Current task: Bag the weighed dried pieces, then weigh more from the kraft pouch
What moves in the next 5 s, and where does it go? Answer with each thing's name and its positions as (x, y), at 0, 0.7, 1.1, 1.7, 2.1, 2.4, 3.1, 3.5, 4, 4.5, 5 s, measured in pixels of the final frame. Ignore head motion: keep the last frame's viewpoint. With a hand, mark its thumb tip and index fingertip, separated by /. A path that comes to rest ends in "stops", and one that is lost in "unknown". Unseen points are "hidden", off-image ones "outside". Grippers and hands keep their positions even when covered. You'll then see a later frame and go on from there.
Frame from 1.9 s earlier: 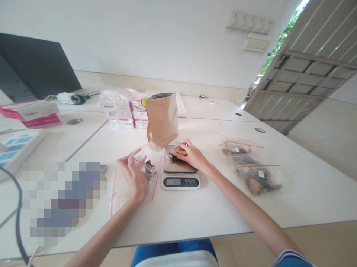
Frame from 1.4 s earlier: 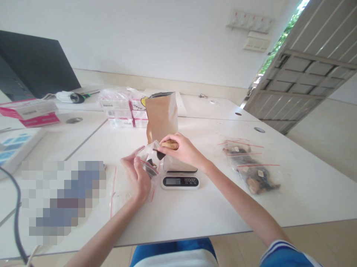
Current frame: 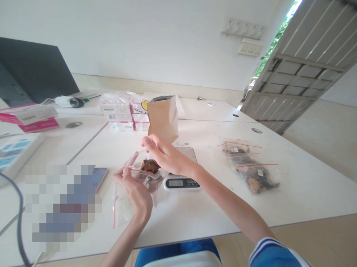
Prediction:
clear zip bag with red seal: (147, 175) (173, 188) (175, 195) (180, 198) (188, 197) (188, 197) (189, 196) (188, 196) (187, 198) stops
batch of brown dried slices: (150, 168) (175, 193) (178, 201) (180, 204) (189, 199) (189, 201) (190, 199) (189, 198) (187, 200) (187, 200) (187, 202)
left hand: (126, 167)/(129, 168) (152, 184)/(144, 178) (157, 184)/(154, 186) (153, 183)/(160, 186) (164, 181)/(169, 183) (163, 180)/(168, 185) (162, 181)/(163, 182) (161, 182)/(163, 185) (164, 187)/(161, 186) (168, 185)/(168, 185) (173, 190)/(173, 186)
right hand: (143, 138)/(145, 149) (190, 184)/(184, 166) (204, 180)/(197, 180) (206, 181)/(196, 183) (216, 179)/(204, 185) (217, 177)/(208, 188) (215, 179)/(209, 181) (215, 179)/(208, 183) (209, 184)/(207, 184) (203, 184)/(199, 184) (203, 187)/(196, 184)

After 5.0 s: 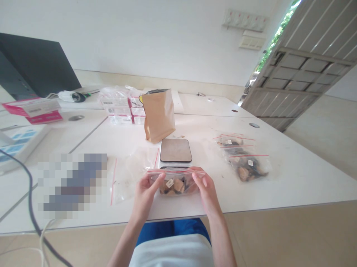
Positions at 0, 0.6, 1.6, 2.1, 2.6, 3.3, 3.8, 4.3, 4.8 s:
clear zip bag with red seal: (177, 182) (178, 185) (177, 191) (176, 188) (177, 188) (179, 182) (194, 186) (216, 145) (209, 142)
batch of brown dried slices: (177, 185) (178, 189) (176, 195) (175, 192) (176, 193) (180, 186) (197, 189) (218, 148) (207, 144)
left hand: (164, 174)/(165, 172) (166, 175)/(166, 174) (173, 181)/(172, 182) (173, 178)/(172, 181) (175, 181)/(173, 182) (178, 171)/(169, 183) (174, 164)/(194, 174) (158, 130)/(161, 122) (151, 97)/(152, 97)
right hand: (191, 172)/(187, 170) (190, 174)/(188, 176) (182, 182)/(180, 181) (181, 178)/(180, 181) (181, 179)/(181, 181) (189, 166)/(180, 172) (218, 162)/(200, 171) (226, 125)/(223, 133) (203, 136)/(198, 129)

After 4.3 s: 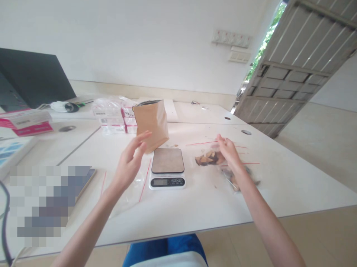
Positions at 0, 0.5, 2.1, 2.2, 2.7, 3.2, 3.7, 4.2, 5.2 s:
clear zip bag with red seal: (208, 154) (197, 152) stops
batch of brown dried slices: (209, 159) (195, 156) stops
kraft paper pouch: (152, 125) (153, 128) (167, 147) (167, 148) (163, 145) (153, 129) (156, 131) (158, 134) (167, 141)
handful of tan and dark dried pieces: hidden hidden hidden hidden (162, 149) (160, 157) stops
left hand: (147, 142)/(151, 134) (142, 109)/(144, 108) (157, 150)/(165, 148) (157, 149)/(165, 148) (162, 142)/(163, 142) (143, 115)/(142, 117) (150, 119)/(150, 121) (155, 126)/(154, 129) (159, 142)/(158, 145)
right hand: (217, 135)/(215, 142) (193, 146)/(189, 139) (152, 147)/(150, 153) (152, 147)/(150, 153) (169, 151)/(162, 150) (167, 155)/(157, 157) (165, 168)/(161, 156) (177, 140)/(167, 139) unknown

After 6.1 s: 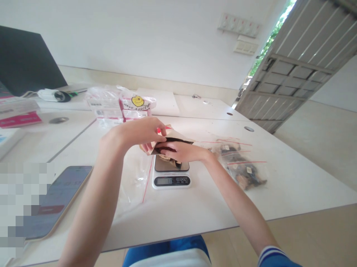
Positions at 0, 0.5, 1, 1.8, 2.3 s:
kraft paper pouch: (170, 142) (164, 141) (156, 126) (158, 129) (159, 130)
round brown dried slice: hidden (169, 153) (168, 164) (161, 165) (161, 165)
left hand: (165, 141)/(165, 142) (159, 144)/(160, 142) (148, 112)/(145, 116) (155, 118)/(154, 120) (156, 120)/(155, 122)
right hand: (161, 151)/(151, 152) (170, 156)/(164, 156) (171, 166)/(165, 166) (183, 157)/(187, 159) (182, 159)/(179, 155)

